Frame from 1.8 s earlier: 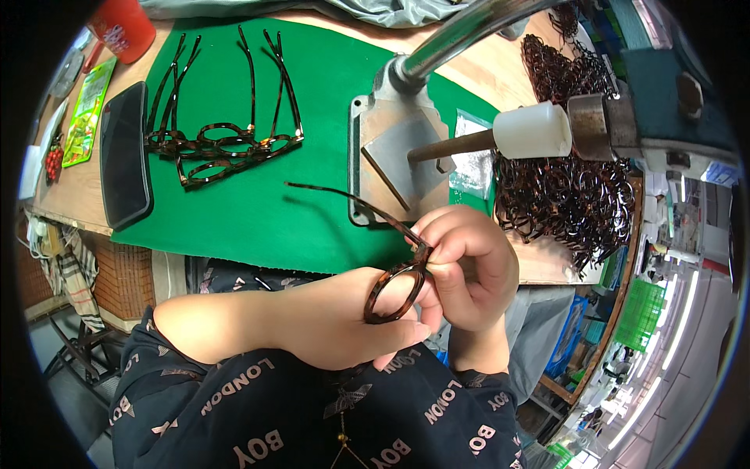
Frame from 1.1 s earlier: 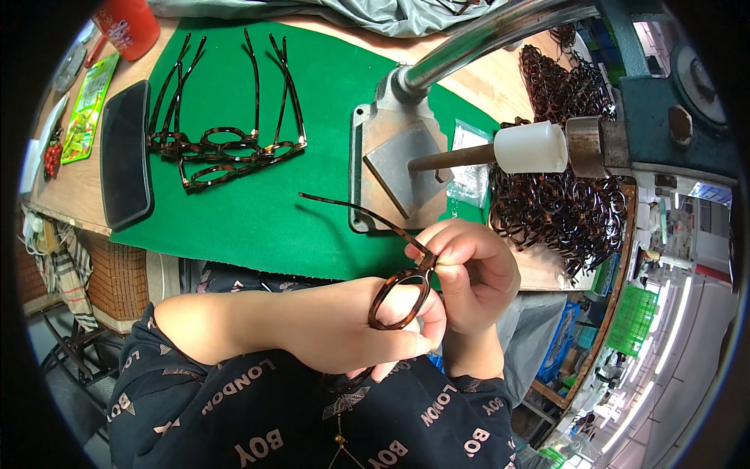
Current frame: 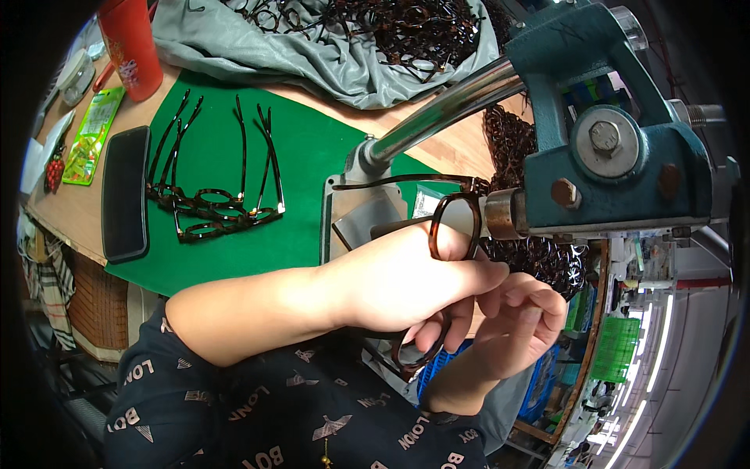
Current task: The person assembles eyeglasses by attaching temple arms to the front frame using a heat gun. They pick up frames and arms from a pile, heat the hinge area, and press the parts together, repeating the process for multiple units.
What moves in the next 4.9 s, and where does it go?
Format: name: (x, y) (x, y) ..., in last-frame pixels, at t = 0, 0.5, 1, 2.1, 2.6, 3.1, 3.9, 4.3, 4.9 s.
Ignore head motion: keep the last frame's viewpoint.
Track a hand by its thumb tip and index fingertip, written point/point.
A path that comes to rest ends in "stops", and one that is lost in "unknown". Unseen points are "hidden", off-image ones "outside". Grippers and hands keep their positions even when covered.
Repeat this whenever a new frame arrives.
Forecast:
tortoiseshell eyeglass frame: (449, 279) (486, 286) (464, 289) (238, 197) stops
tortoiseshell eyeglass frame: hidden hidden hidden hidden (181, 93) (240, 132) (387, 231) stops
left hand: (501, 271)/(481, 318) (522, 266)/(508, 316) (502, 285)/(479, 326) (317, 15)/(310, 9) (119, 126)/(176, 103) (241, 247)/(239, 104) (368, 337)/(381, 221) (361, 323)/(387, 233) (373, 330)/(389, 228)

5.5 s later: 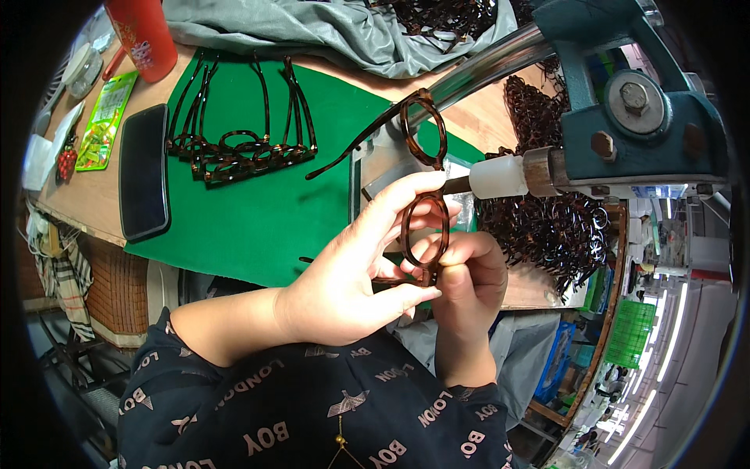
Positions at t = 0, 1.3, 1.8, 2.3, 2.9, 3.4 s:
tortoiseshell eyeglass frame: (434, 182) (504, 101) (387, 198) (332, 316) (378, 323) (378, 324)
left hand: (427, 296)/(435, 171) (523, 195)/(501, 84) (419, 282)/(417, 180) (393, 356)/(396, 335) (409, 349)/(413, 347) (405, 347)/(410, 346)

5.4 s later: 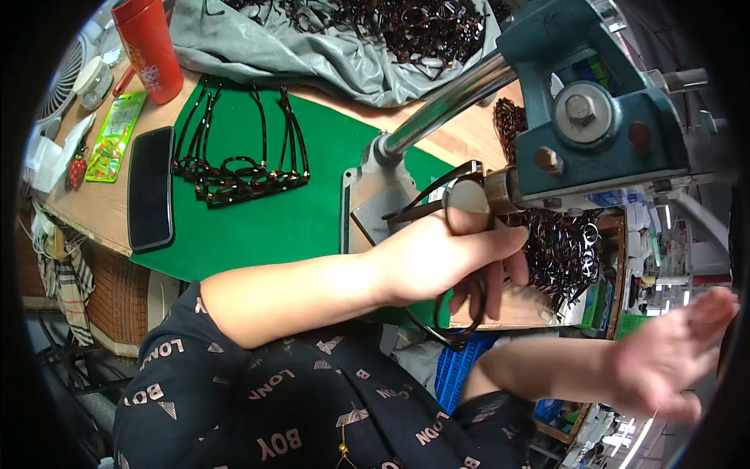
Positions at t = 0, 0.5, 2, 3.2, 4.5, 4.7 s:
tortoiseshell eyeglass frame: (472, 249) (382, 299) hidden hidden hidden hidden
small stack of eyeglass frames: (237, 176) (237, 176) (337, 387) hidden hidden hidden
large pile of stacked eyeglass frames: (557, 249) (557, 249) (557, 249) (522, 228) (537, 229) (539, 227)
left hand: (519, 229)/(513, 283) (399, 326)/(359, 323) (341, 416)/(368, 363) (436, 337)/(454, 308) (583, 286)/(587, 240) (582, 287)/(593, 245)

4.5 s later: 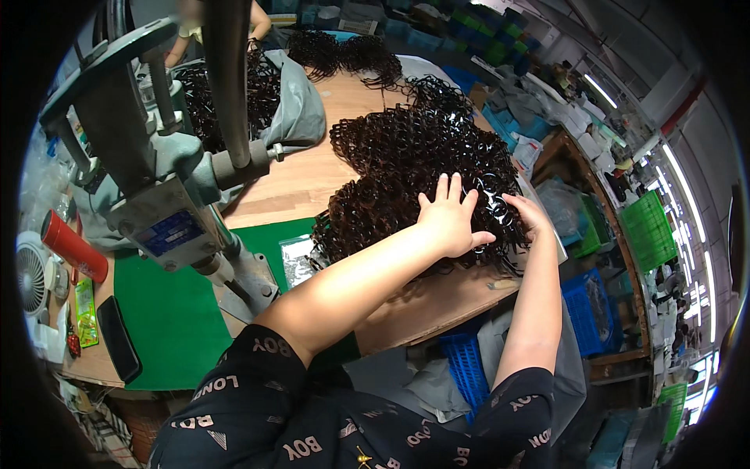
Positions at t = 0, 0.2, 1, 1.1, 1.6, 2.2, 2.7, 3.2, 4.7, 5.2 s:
large pile of stacked eyeglass frames: (410, 217) (407, 215) (421, 221) (429, 216) (427, 218) (378, 247) stops
left hand: (491, 238)/(470, 189) (486, 241)/(472, 192) (363, 240)/(319, 210) (378, 230)/(334, 193) (384, 241)/(345, 196) (231, 367)/(253, 333) (102, 167)/(79, 158) (106, 146)/(106, 138) (118, 156)/(121, 138) unknown
right hand: (503, 194)/(501, 199) (504, 193)/(501, 199) (500, 177)/(494, 188) (501, 173)/(494, 185) (503, 174)/(494, 189) (527, 184)/(519, 192) (539, 192)/(544, 186) (483, 211)/(496, 201) (326, 337)/(321, 327) (324, 338)/(325, 330)

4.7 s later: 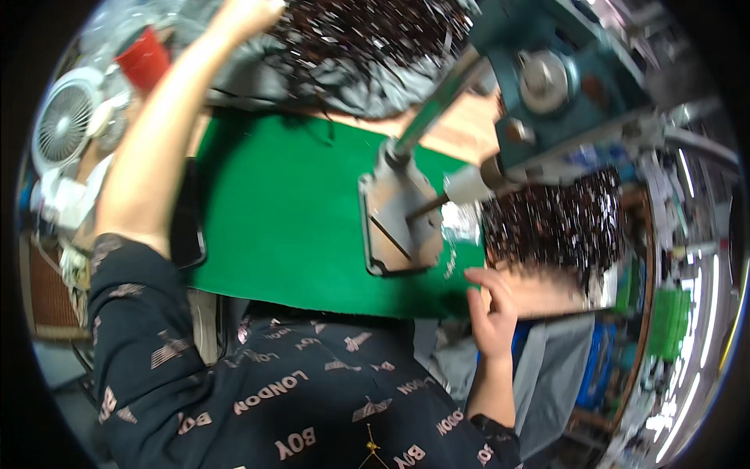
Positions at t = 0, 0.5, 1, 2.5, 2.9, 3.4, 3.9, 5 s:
tortoiseshell eyeglass frame: hidden hidden hidden (263, 206) (272, 198) (296, 203) (382, 219) (383, 194)
right hand: (466, 288)/(466, 276) (440, 285)/(445, 277) (451, 289)/(454, 286) (443, 293)/(449, 289) (449, 292)/(453, 288) (445, 293)/(449, 291) (397, 300)/(404, 297) (399, 281)/(409, 263)

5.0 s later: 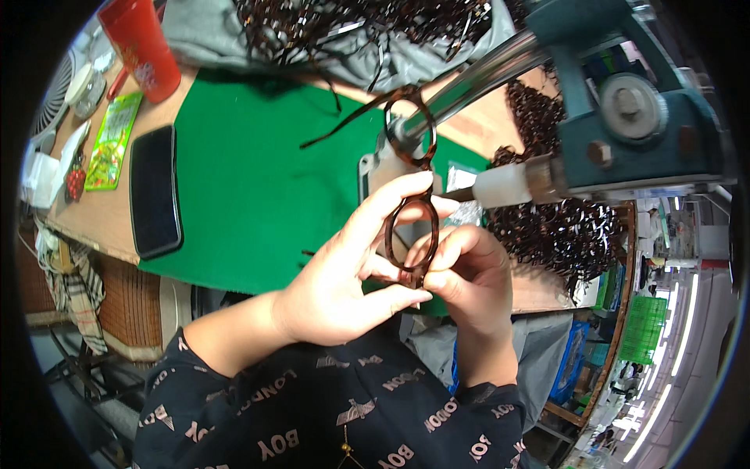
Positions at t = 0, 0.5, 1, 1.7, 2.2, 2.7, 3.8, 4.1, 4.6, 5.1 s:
tortoiseshell eyeglass frame: (418, 182) (490, 128) (498, 127) (344, 285) (332, 322) (363, 334) (386, 333) (384, 335) (408, 318) (496, 244)
left hand: (421, 300)/(421, 170) (509, 229)/(490, 111) (516, 212)/(483, 96) (373, 374)/(387, 336) (391, 378)/(396, 338) (403, 368)/(413, 337) (422, 355)/(415, 356) (418, 352)/(408, 357) (455, 334)/(450, 338) (546, 225)/(528, 273)

